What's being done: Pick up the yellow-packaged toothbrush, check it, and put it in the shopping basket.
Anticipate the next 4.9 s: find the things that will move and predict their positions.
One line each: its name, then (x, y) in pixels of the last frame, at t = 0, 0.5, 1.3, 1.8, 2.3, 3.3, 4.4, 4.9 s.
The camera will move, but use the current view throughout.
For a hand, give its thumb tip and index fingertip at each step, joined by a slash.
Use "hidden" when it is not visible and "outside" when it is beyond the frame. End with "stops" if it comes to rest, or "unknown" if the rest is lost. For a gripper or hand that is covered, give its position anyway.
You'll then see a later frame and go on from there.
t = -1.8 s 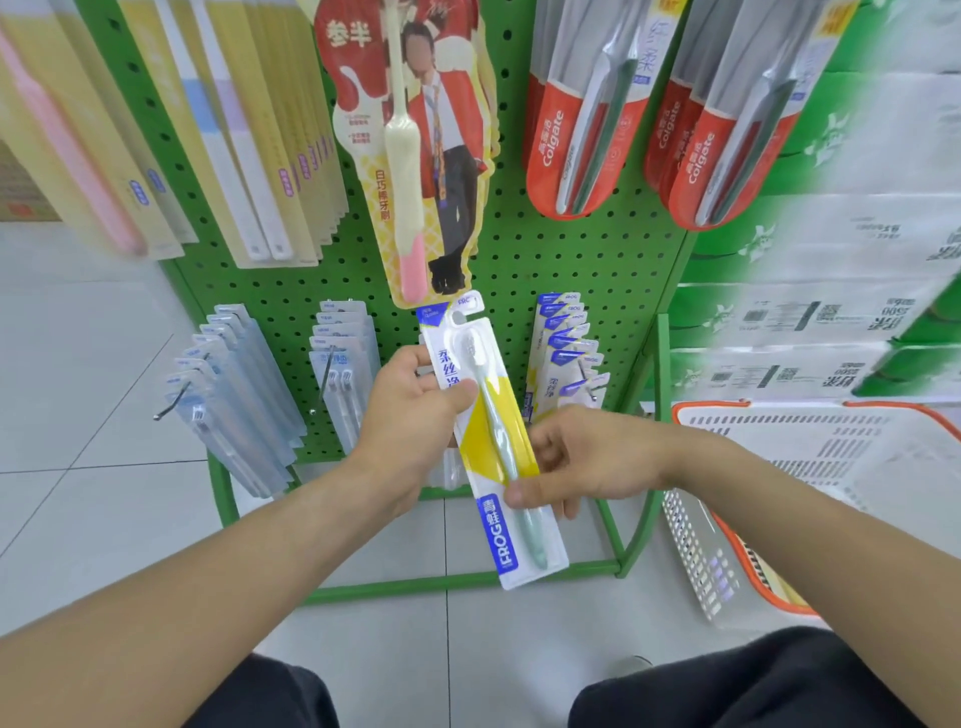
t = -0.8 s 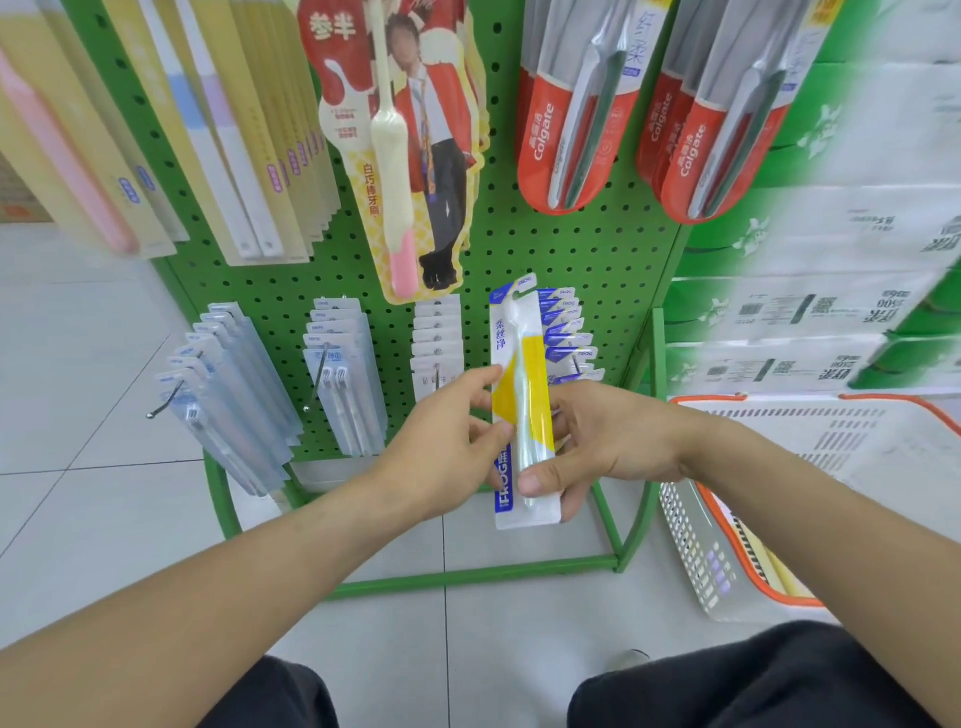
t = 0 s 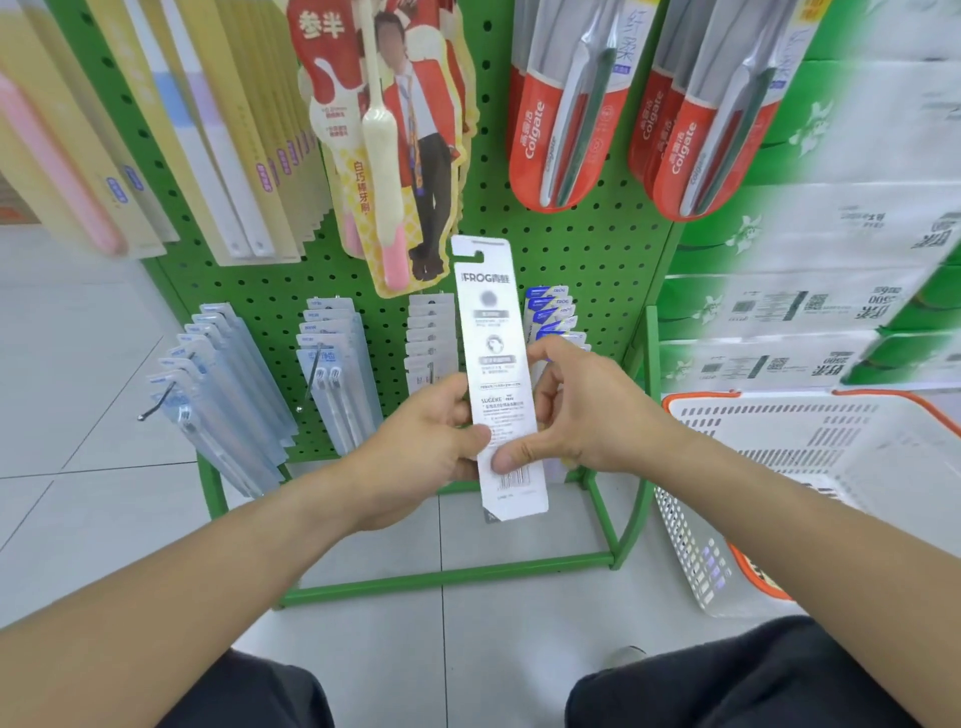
green FROG toothbrush in yellow-white pack: (499, 378) (529, 433) (514, 429) (519, 434) (571, 430) (541, 422) hidden hidden
pale pink FROG toothbrush in yellow-white pack: hidden hidden hidden hidden hidden (500, 397) (516, 496) (475, 510)
left hand: (487, 439)/(519, 389) (487, 474)/(534, 440) (500, 462)/(516, 453) (504, 459)/(500, 459) (551, 394)/(542, 380) (504, 378)/(490, 347) (451, 370)/(480, 386) (425, 371)/(456, 391)
right hand: (490, 471)/(513, 374) (538, 364)/(584, 310) (560, 338)/(551, 358) (576, 372)/(573, 369) (588, 336)/(584, 341) (520, 353)/(515, 357) (465, 398)/(456, 375) (446, 400)/(431, 361)

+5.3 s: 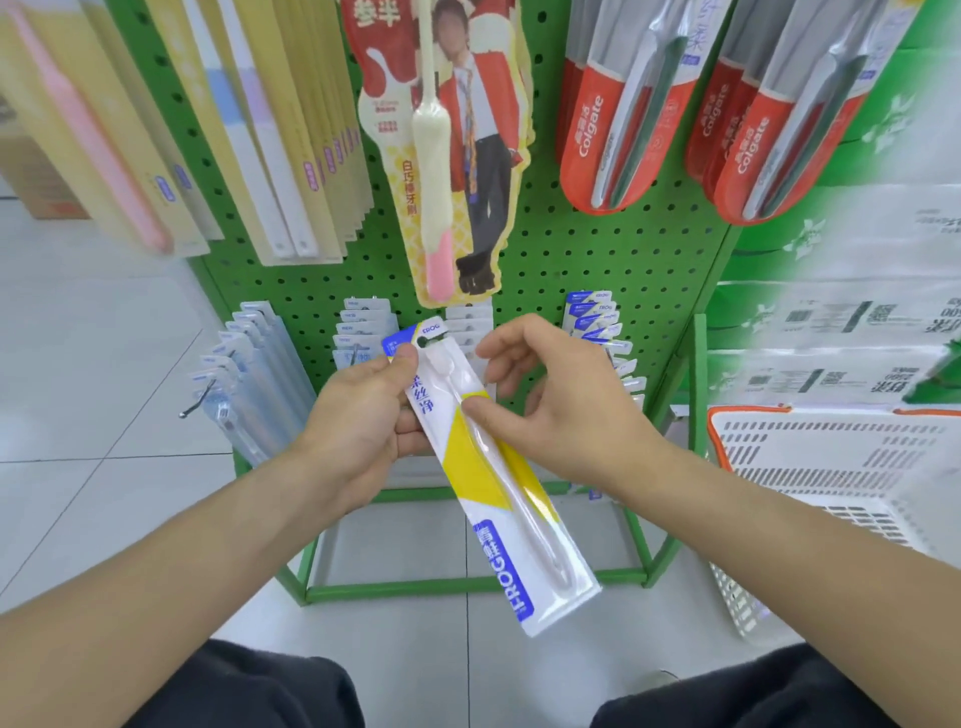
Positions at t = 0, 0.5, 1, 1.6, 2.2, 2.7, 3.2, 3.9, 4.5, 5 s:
pale pink FROG toothbrush in yellow-white pack: (490, 473) (486, 452) (499, 416) (501, 389) (545, 477) (551, 474) (538, 486) (493, 469) (561, 475) (581, 467)
left hand: (416, 350)/(451, 368) (455, 382)/(469, 384) (496, 473)/(481, 428) (525, 443)/(529, 414) (503, 591)/(548, 530) (512, 527)/(544, 534) (504, 516)/(508, 543) (456, 506)/(438, 513) (542, 423)/(547, 424) (573, 426)/(580, 435)
right hand: (467, 402)/(479, 361) (497, 448)/(502, 466) (509, 436)/(500, 430) (509, 409)/(505, 388) (538, 392)/(592, 292) (594, 324)/(594, 337) (559, 374)/(601, 362) (569, 362)/(559, 373) (597, 373)/(603, 377) (646, 391)/(649, 397)

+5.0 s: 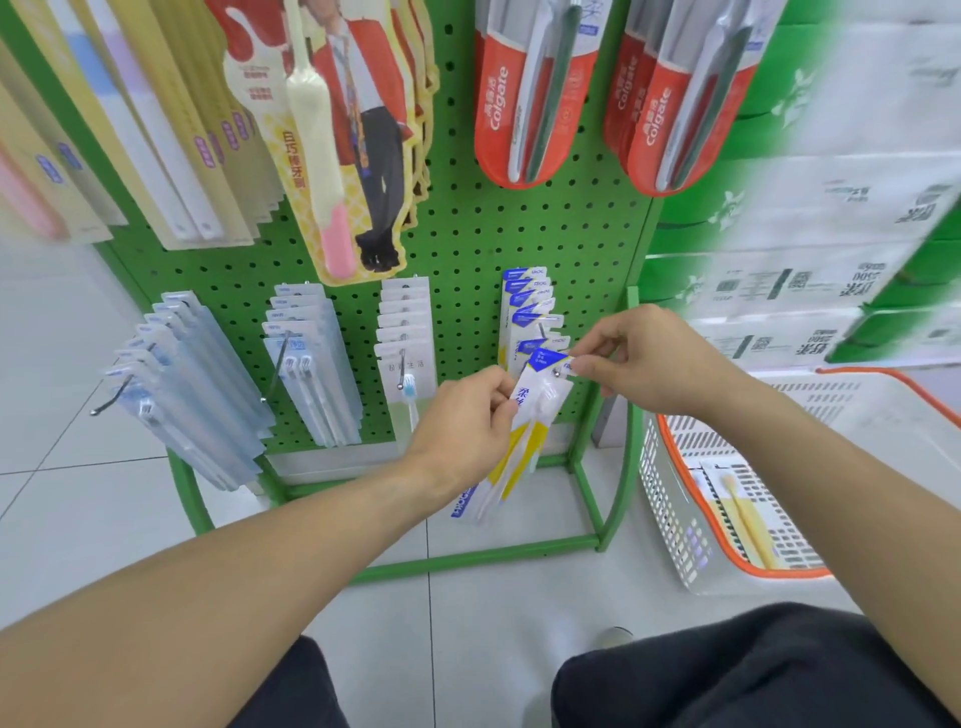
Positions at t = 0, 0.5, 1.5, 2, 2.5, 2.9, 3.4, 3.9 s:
pale pink FROG toothbrush in yellow-white pack: (514, 438) (526, 437) (515, 410) hidden hidden hidden hidden hidden
blue FROG toothbrush in yellow-white pack: hidden hidden (463, 390) (441, 502) (470, 497) (473, 475) (407, 454) (394, 424)
left hand: (507, 400)/(514, 408) (508, 402)/(515, 409) (468, 333)/(443, 310) (436, 352)/(438, 402) (394, 375)/(429, 380) (396, 354)/(431, 367) (382, 380)/(397, 403) (394, 434)/(396, 420)
right hand: (573, 361)/(576, 367) (550, 309)/(541, 313) (494, 312)/(489, 317) (442, 375)/(446, 379) (407, 386)/(404, 364) (425, 394)/(447, 370) (415, 510)/(396, 511) (421, 526)/(410, 496)

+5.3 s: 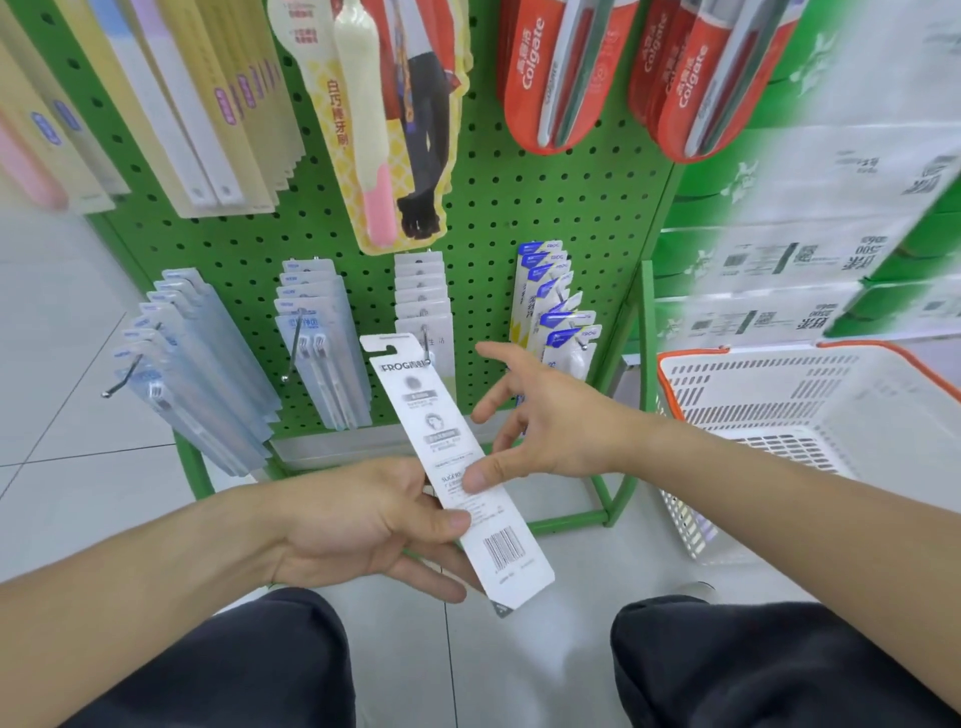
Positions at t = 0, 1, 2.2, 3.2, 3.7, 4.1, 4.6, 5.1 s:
blue FROG toothbrush in yellow-white pack: (456, 470) (431, 495) (496, 453) (550, 390) (553, 391) (547, 409) (550, 398) (555, 386)
left hand: (477, 529)/(501, 512) (419, 597)/(456, 554) (552, 459)/(525, 382) (535, 372)/(542, 376) (525, 384)/(534, 384) (545, 385)/(538, 398) (551, 383)/(536, 405) (555, 406)/(526, 376)
right hand: (464, 488)/(472, 345) (450, 486)/(463, 463) (538, 379)/(531, 349) (605, 330)/(605, 330) (601, 337)/(601, 338) (614, 317)/(608, 319) (569, 269)/(546, 277) (547, 276)/(534, 278)

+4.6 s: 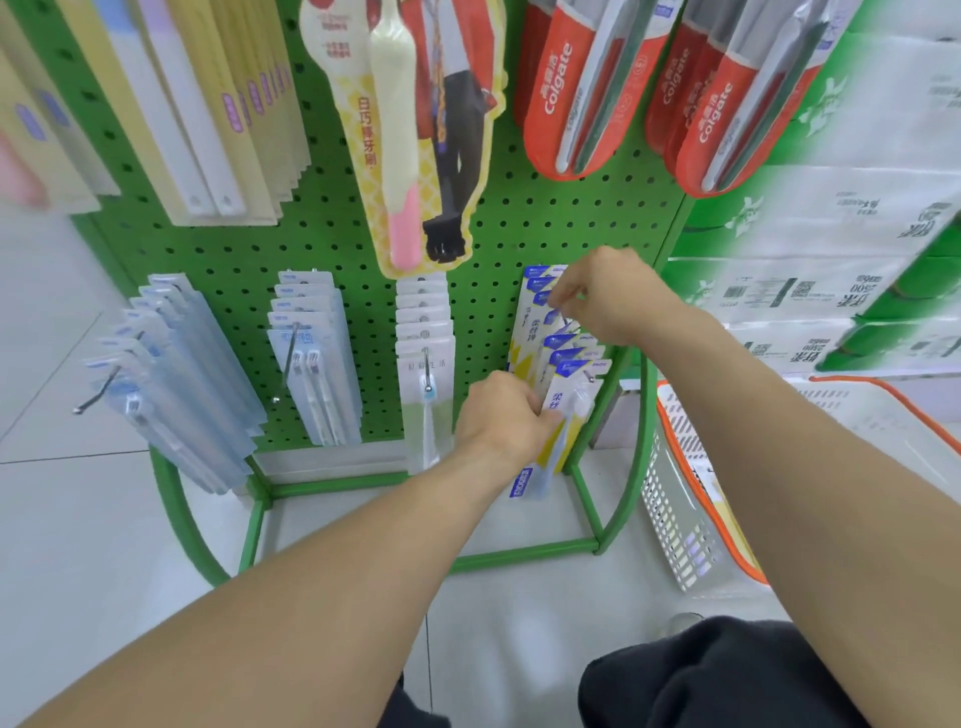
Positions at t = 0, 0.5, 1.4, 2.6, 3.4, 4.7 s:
purple FROG toothbrush in yellow-white pack: hidden (535, 337) (592, 508) (597, 486) (584, 394) (652, 332)
left hand: (554, 413)/(537, 434) (557, 438)/(528, 404) (564, 360)/(557, 385) (569, 409)/(607, 380) (540, 344)/(533, 312) (552, 384)/(590, 368)
right hand: (577, 296)/(553, 302) (554, 302)/(541, 304) (569, 345)/(581, 337) (607, 361)/(616, 368) (559, 473)/(542, 457) (548, 425)/(595, 331)

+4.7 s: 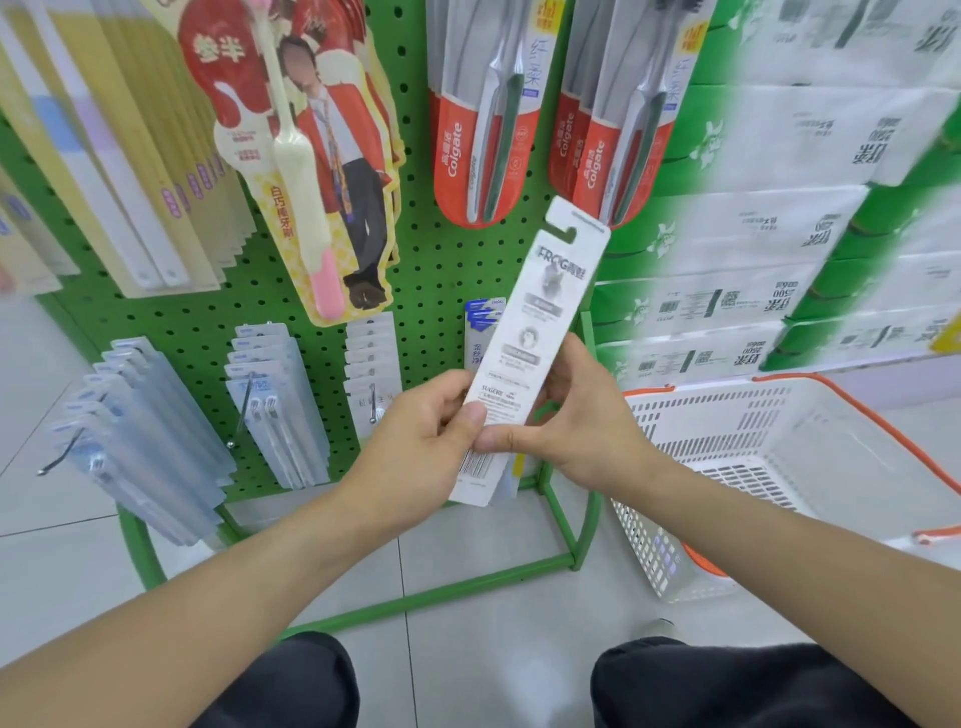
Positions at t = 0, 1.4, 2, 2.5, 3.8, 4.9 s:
purple FROG toothbrush in yellow-white pack: (526, 353) (650, 488) (746, 451) (685, 523) (680, 507) (680, 507)
left hand: (475, 405)/(507, 388) (636, 504)/(654, 492) (703, 505)/(680, 475) (705, 538)/(687, 548) (493, 401)/(492, 377) (422, 354)/(425, 334)
right hand: (472, 441)/(512, 355) (666, 394)/(645, 468) (777, 482)/(751, 467) (727, 534)/(717, 507) (550, 336)/(548, 344) (460, 328)/(458, 324)

